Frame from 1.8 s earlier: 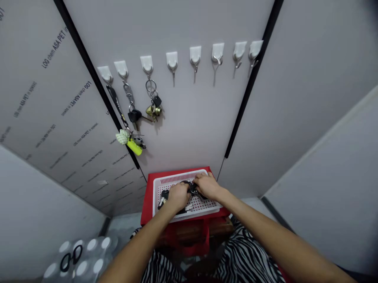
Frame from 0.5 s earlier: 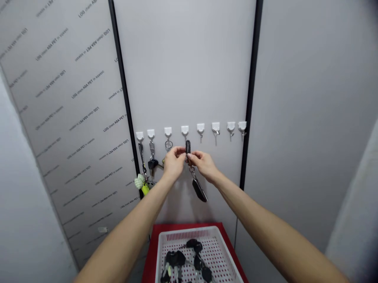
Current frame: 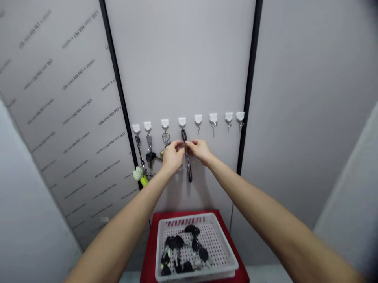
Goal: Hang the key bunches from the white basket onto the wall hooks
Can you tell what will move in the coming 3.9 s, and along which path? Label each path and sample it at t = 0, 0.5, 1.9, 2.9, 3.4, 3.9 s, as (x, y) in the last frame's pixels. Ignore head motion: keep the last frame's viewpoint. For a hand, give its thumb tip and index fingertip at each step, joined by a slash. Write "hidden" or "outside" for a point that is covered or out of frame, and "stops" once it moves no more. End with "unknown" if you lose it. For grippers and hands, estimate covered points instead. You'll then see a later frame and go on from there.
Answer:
car key fob with leather strap: (188, 160) (185, 152) stops
small bunch of black-headed keys: hidden (179, 244) (192, 224) (197, 134) (199, 138) (199, 138)
left hand: (182, 150)/(184, 143) (178, 229)/(180, 221) (189, 226)/(196, 213) (196, 141)/(197, 131) (190, 170)/(193, 158) (182, 240)/(184, 228)
right hand: (186, 142)/(185, 147) (198, 229)/(194, 227) (195, 222)/(192, 222) (202, 125)/(201, 127) (207, 146)/(205, 142) (195, 236)/(189, 226)

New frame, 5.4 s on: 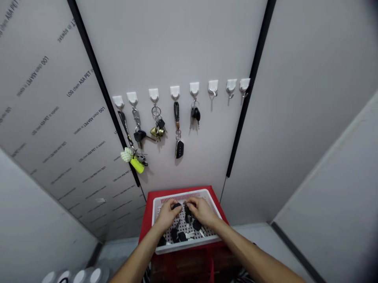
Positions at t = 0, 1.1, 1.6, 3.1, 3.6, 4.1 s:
key bunch with oval black heads: (180, 207) (211, 114) (214, 107) (210, 114) stops
bunch of black and silver keys: (197, 225) hidden hidden (192, 215) (194, 203) (189, 206)
bunch of black-headed keys: (180, 236) hidden hidden (184, 234) (183, 222) (185, 227)
left hand: (181, 207)/(179, 207) (212, 126)/(212, 108) (217, 118)/(217, 102) (183, 225)/(189, 216) (180, 205)/(183, 199) (189, 200)/(191, 200)
right hand: (187, 204)/(183, 207) (217, 100)/(215, 104) (215, 90)/(212, 96) (199, 213)/(194, 212) (200, 197)/(194, 196) (193, 194)/(188, 194)

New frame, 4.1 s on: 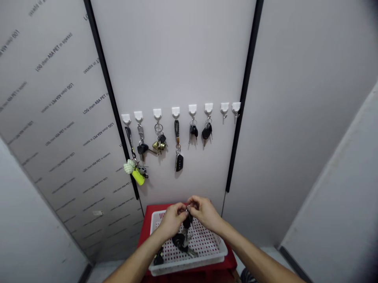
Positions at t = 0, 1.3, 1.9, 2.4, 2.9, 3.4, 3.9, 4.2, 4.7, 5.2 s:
bunch of black and silver keys: (187, 220) (198, 190) (225, 131) stops
bunch of black-headed keys: (180, 243) (180, 243) (180, 243) (180, 243) (174, 239) (178, 227) (193, 196) (220, 151) (240, 122) (236, 126)
left hand: (187, 214)/(189, 214) (196, 184)/(198, 184) (227, 138)/(229, 128) (215, 168)/(217, 158) (168, 247)/(174, 239) (175, 233)/(181, 220) (196, 203)/(198, 195) (219, 161)/(219, 150) (241, 134)/(241, 124) (194, 188)/(195, 179)
right hand: (190, 208)/(186, 208) (200, 184)/(198, 189) (229, 116)/(229, 120) (229, 131)/(228, 128) (182, 248)/(177, 241) (185, 225)/(183, 229) (198, 189)/(199, 192) (225, 145)/(226, 148) (242, 116)/(242, 118) (223, 175)/(221, 178)

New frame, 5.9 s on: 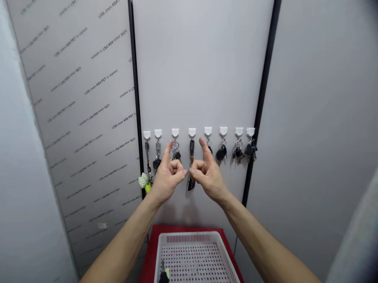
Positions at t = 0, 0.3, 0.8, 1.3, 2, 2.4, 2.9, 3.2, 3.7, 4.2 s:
car key fob with leather strap: (191, 165) (191, 165) (191, 166) (190, 155) (182, 146) (192, 224) (228, 258) stops
lanyard keychain with neon yellow charm: (145, 182) (145, 182) (154, 187) (143, 185) (154, 165) (169, 244) (179, 260) (184, 243) stops
black keys with silver clip: (157, 163) (157, 163) (157, 163) (153, 152) (159, 129) (179, 203) hidden hidden hidden hidden
key bunch with brass charm: (177, 155) (177, 155) (177, 155) (177, 155) (173, 155) (181, 241) hidden hidden hidden hidden
small bunch of black-headed keys: (210, 150) (210, 150) (210, 150) (210, 150) (210, 150) (210, 150) (210, 150) (210, 150) (213, 134) (219, 163)
key bunch with oval black heads: (221, 153) (221, 153) (221, 153) (221, 153) (221, 153) (221, 153) (221, 153) (221, 153) (229, 135) (221, 135)
left hand: (188, 170)/(171, 141) (188, 169)/(173, 142) (162, 163)/(153, 158) (153, 149)/(151, 153) (159, 126)/(158, 129) (178, 198)/(179, 199) (189, 234)/(190, 225) (202, 165)/(196, 157) (209, 131)/(209, 134) (220, 157)/(219, 162)
right hand: (191, 169)/(201, 139) (192, 170)/(201, 142) (190, 164)/(190, 164) (189, 146)/(186, 150) (173, 131)/(173, 134) (182, 210)/(184, 214) (206, 231)/(200, 221) (226, 155)/(228, 148) (233, 128)/(229, 133) (228, 125)/(226, 128)

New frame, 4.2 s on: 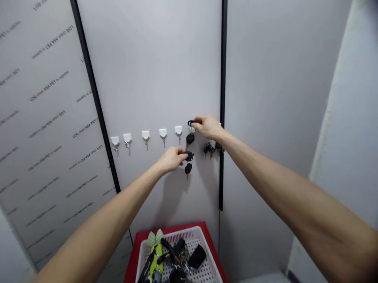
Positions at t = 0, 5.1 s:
right hand: (193, 123)/(193, 125) (205, 264)/(201, 261)

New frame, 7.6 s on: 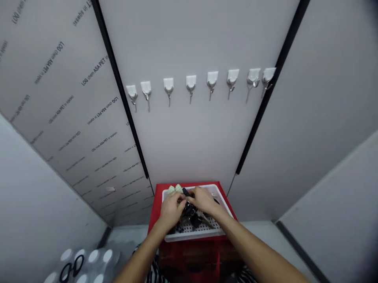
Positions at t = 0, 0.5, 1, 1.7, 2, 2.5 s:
car key fob with leather strap: (187, 194) (197, 191) (200, 185) (142, 139) (138, 132) (139, 132)
left hand: (184, 199)/(184, 200) (186, 208)/(189, 207) (188, 200)/(188, 192) (145, 143)/(145, 138) (139, 136)/(140, 133) (149, 170)/(148, 163)
right hand: (188, 197)/(192, 200) (197, 187)/(196, 191) (200, 176)/(196, 176) (133, 113)/(133, 118) (130, 108)/(131, 114) (165, 160)/(164, 163)

